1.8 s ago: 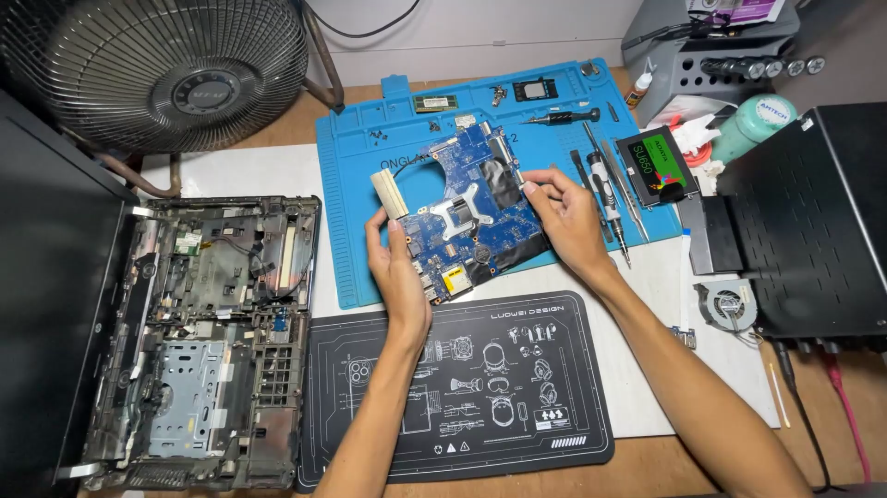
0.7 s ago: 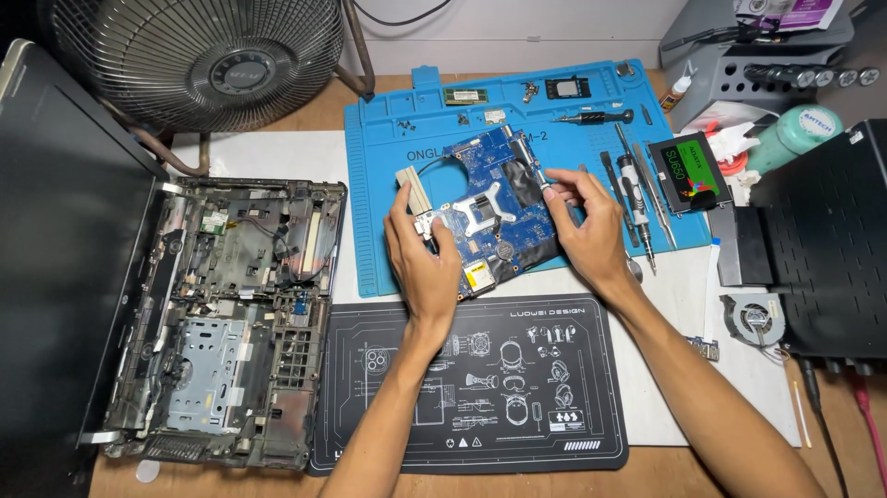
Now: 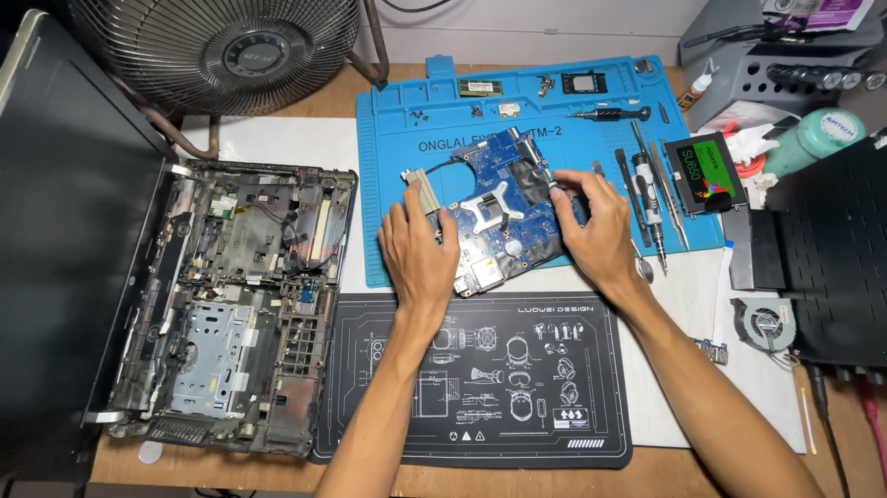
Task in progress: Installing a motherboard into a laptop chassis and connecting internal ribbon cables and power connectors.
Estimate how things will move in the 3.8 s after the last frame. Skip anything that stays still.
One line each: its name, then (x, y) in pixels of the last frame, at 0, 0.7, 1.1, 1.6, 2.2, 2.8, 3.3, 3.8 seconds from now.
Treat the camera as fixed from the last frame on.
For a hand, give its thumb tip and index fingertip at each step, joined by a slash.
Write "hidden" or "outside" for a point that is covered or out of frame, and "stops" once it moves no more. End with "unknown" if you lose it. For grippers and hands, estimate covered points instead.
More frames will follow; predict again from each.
blue laptop motherboard: (489, 212) (498, 228) (498, 227) (496, 225) (488, 169) (492, 194) (500, 203) (504, 207)
left hand: (441, 211)/(420, 184) (432, 201)/(426, 184) (423, 185)/(425, 176) (557, 290)/(508, 202) (497, 241)/(497, 158) (414, 193)/(448, 199) (435, 204)/(432, 189) (451, 183)/(437, 201)
right hand: (553, 191)/(552, 175) (559, 190)/(555, 179) (558, 189)/(556, 179) (560, 187)/(558, 178) (681, 183)/(646, 158) (587, 173)/(573, 159) (593, 174)/(582, 171) (577, 178)/(577, 175)

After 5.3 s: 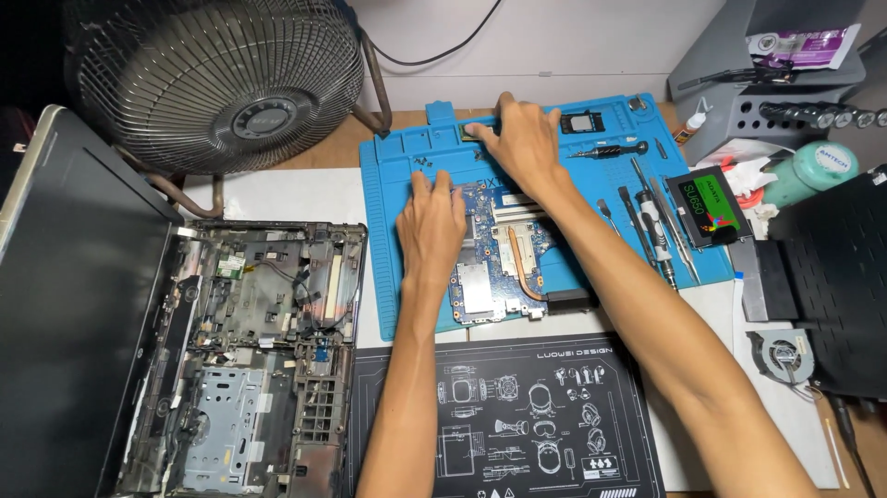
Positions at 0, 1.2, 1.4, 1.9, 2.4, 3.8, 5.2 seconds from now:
green RAM stick: (481, 131) (540, 194) (543, 196) (527, 201) (524, 203) stops
left hand: (453, 190)/(450, 186) (468, 191)/(472, 194) (493, 199)/(501, 185) (510, 209)/(518, 186) (505, 208)/(517, 192) (517, 217)/(517, 195) (519, 216)/(518, 201)
right hand: (471, 130)/(497, 120) (552, 201)/(550, 184) (560, 186)/(545, 178) (532, 190)/(525, 182) (533, 195)/(526, 190) (543, 220)/(534, 193) (542, 218)/(537, 209)

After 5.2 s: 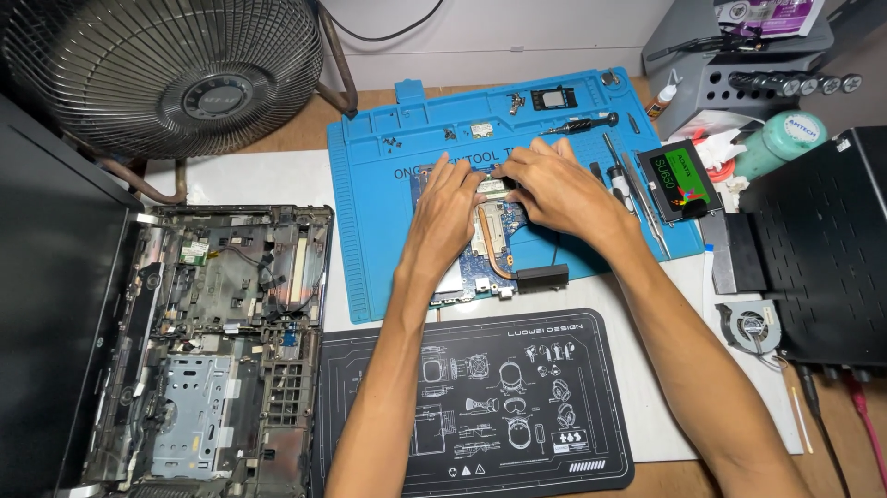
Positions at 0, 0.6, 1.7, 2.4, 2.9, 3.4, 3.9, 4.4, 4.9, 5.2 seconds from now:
blue laptop motherboard: (482, 232) (482, 232) (484, 234) (462, 257) (518, 228) (513, 246) (514, 247) (512, 251) (513, 259) (512, 259)
left hand: (487, 194)/(486, 179) (482, 195)/(483, 175) (494, 199)/(487, 157) (483, 173)/(504, 152) (497, 202)/(495, 215) (438, 147)/(449, 197) (469, 176)/(434, 222) (452, 171)/(431, 220) (447, 173)/(431, 219) (433, 169)/(425, 214)
right hand: (511, 196)/(506, 187) (513, 184)/(514, 164) (552, 171)/(519, 161) (496, 207)/(506, 192) (529, 137)/(548, 141) (513, 159)/(520, 167) (506, 163)/(519, 160) (510, 169)/(513, 168) (502, 176)/(501, 159) (513, 174)/(525, 170)

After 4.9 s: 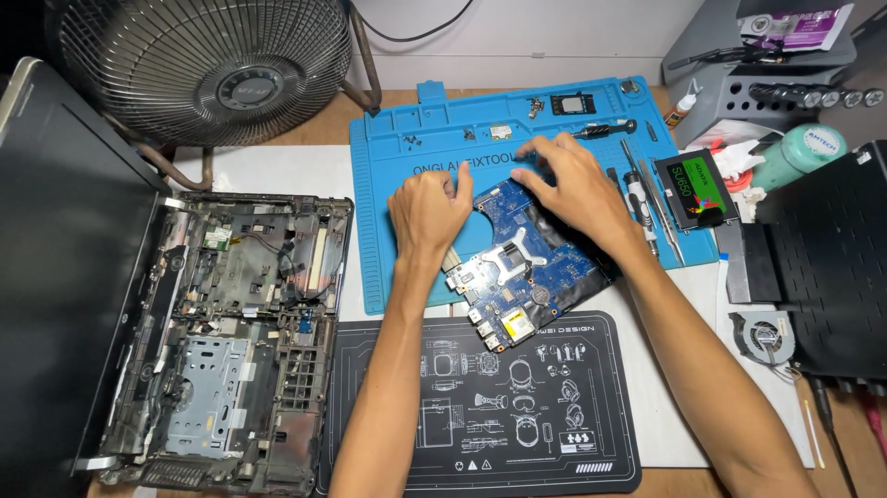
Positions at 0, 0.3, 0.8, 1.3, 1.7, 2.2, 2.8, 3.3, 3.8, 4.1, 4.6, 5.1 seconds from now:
blue laptop motherboard: (527, 257) (526, 257) (525, 255) (528, 254) (465, 319) (397, 403) (406, 439) (506, 470) (582, 484) (576, 476) (569, 434) (492, 334)
open laptop chassis with screen: (152, 325) (152, 325) (152, 325) (152, 325) (152, 325) (152, 325) (168, 308) (304, 244) (455, 197) (469, 187) stops
left hand: (466, 170)/(448, 214) (452, 165)/(442, 209) (443, 164)/(441, 207) (455, 179)/(441, 209) (321, 242)/(309, 237) (11, 293)/outside outside (214, 159)/(170, 163) (459, 107)/(458, 104) (490, 106)/(472, 100) (497, 119)/(478, 124) (489, 123)/(513, 78)
right hand: (519, 175)/(519, 159) (531, 174)/(542, 171) (529, 164)/(538, 193) (524, 163)/(522, 186) (429, 221)/(434, 246) (342, 300)/(363, 321) (346, 324)/(377, 345) (469, 340)/(482, 364) (566, 364)/(548, 373) (552, 359)/(530, 358) (535, 318)/(554, 348) (482, 235)/(478, 254)

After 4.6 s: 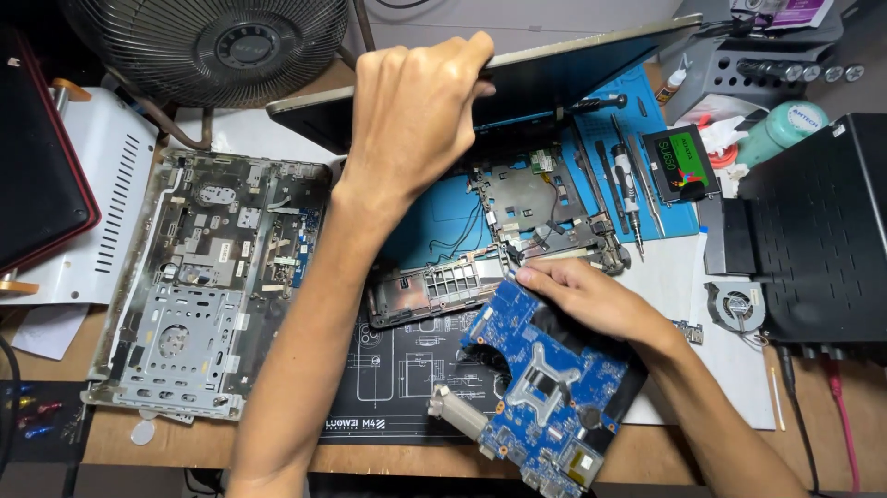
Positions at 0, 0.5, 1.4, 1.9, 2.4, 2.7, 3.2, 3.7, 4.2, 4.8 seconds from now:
blue laptop motherboard: (543, 383) (476, 292) (477, 289) (480, 289) (476, 289) (477, 289) (467, 263) (451, 236) (452, 239) (441, 234)
open laptop chassis with screen: (464, 149) (463, 146) (460, 142) (458, 139) (455, 141) (454, 141) stops
left hand: (483, 74)/(464, 76) (473, 73)/(495, 27) (411, 79)/(449, 31) (397, 25)/outside (383, 36)/(408, 9) (389, 33)/(408, 12) (362, 113)/(378, 102) (364, 174)/(368, 157) (373, 189)/(372, 169) (360, 188)/(362, 173)
right hand: (517, 275)/(534, 305) (469, 196)/(466, 215) (477, 197)/(486, 216) (479, 196)/(482, 216) (478, 195)/(485, 215) (478, 196)/(477, 214) (494, 177)/(479, 190) (504, 163)/(489, 170) (497, 160)/(481, 169) (496, 166)/(482, 174)

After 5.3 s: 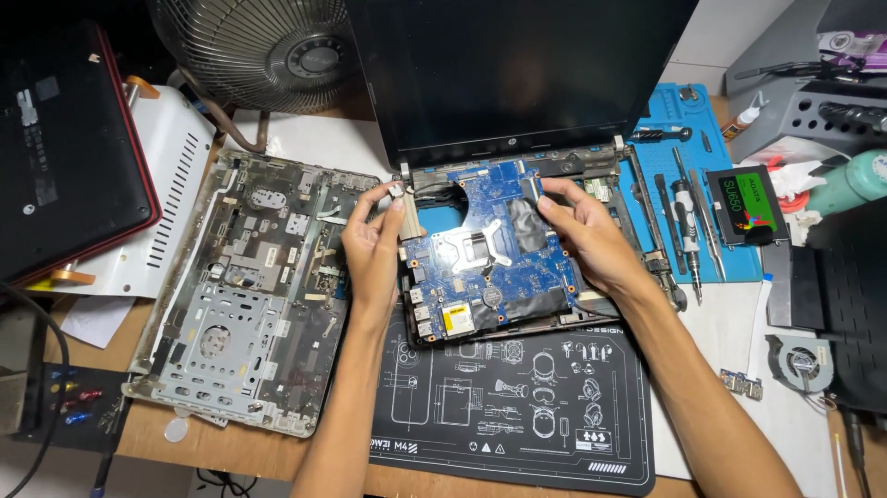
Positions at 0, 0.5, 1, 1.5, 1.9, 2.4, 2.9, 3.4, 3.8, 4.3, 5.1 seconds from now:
blue laptop motherboard: (482, 252) (497, 265) (501, 300) (500, 293) (496, 293) (497, 286) (484, 261) (482, 263) (481, 263) (485, 267) (484, 269)
left hand: (397, 200)/(395, 182) (387, 152)/(417, 187) (431, 184)/(435, 194) (424, 198)/(431, 192) (423, 200)/(423, 198) (407, 186)/(401, 191) (405, 185)/(402, 191) (413, 186)/(409, 192) (471, 187)/(477, 166) (506, 206)/(547, 193) (495, 209)/(545, 191)
right hand: (540, 205)/(530, 187) (540, 209)/(522, 201) (533, 224)/(516, 219) (540, 221)/(527, 219) (539, 221)/(525, 217) (538, 215)/(525, 213) (542, 216)/(534, 207) (540, 220)/(539, 206) (537, 217)/(539, 208) (555, 218)/(535, 212) (583, 278)/(582, 257)

